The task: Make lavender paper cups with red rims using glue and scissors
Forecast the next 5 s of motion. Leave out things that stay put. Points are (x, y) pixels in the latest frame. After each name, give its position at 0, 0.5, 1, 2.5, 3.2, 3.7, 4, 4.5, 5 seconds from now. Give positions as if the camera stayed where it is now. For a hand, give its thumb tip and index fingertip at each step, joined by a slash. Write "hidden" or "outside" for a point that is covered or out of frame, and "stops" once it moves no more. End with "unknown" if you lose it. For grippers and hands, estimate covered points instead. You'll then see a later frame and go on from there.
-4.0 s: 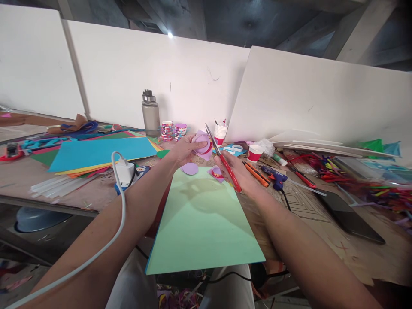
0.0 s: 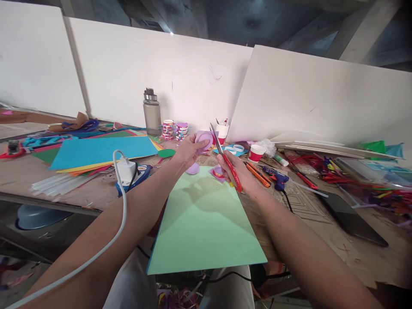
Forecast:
left hand: (214, 141)/(207, 137) (213, 140)/(206, 137) (206, 135)/(207, 140) (211, 139)/(207, 141) stops

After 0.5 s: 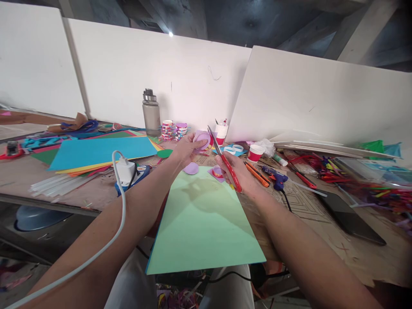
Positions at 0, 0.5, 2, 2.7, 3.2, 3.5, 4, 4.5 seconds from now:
left hand: (212, 141)/(205, 137) (205, 135)/(206, 141) (210, 140)/(206, 141) stops

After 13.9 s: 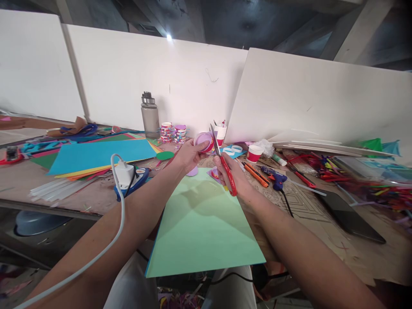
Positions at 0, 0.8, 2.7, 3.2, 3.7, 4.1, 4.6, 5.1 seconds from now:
left hand: (213, 142)/(208, 139) (205, 139)/(205, 140) (212, 140)/(207, 140) stops

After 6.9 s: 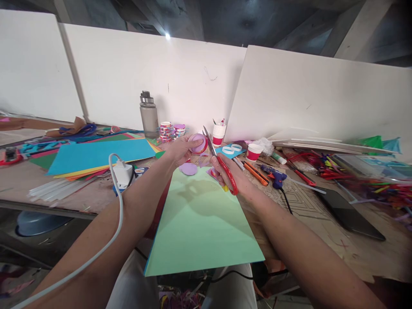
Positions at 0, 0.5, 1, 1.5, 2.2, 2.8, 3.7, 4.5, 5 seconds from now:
red and yellow handled scissors: (219, 160) (219, 161) (222, 160) (219, 179) (192, 205) (197, 202) stops
red-rimmed cup with lavender paper: (198, 143) (198, 143) (199, 141) (181, 134) (190, 130) (198, 135) (207, 154) (207, 173) (207, 173)
red-rimmed cup with lavender paper: (214, 173) (214, 173) (214, 173) (214, 173) (214, 173) (214, 173) (214, 173) (225, 161) (220, 159)
lavender paper offcut: hidden hidden (207, 169) (207, 169) (207, 169) (206, 171) (218, 257) hidden hidden
left hand: (207, 140)/(203, 140) (208, 140)/(203, 141) (205, 143)/(201, 139) (181, 133)/(179, 129) (185, 131)/(187, 131) (191, 135)/(194, 132) (209, 150)/(207, 152) (205, 168)/(209, 170) (214, 143)/(215, 157)
right hand: (208, 157)/(215, 168) (207, 158)/(215, 167) (210, 154)/(217, 166) (204, 175)/(211, 180) (196, 207)/(187, 191) (211, 179)/(207, 176) (220, 183)/(216, 189) (234, 161)/(231, 161) (229, 160)/(226, 160)

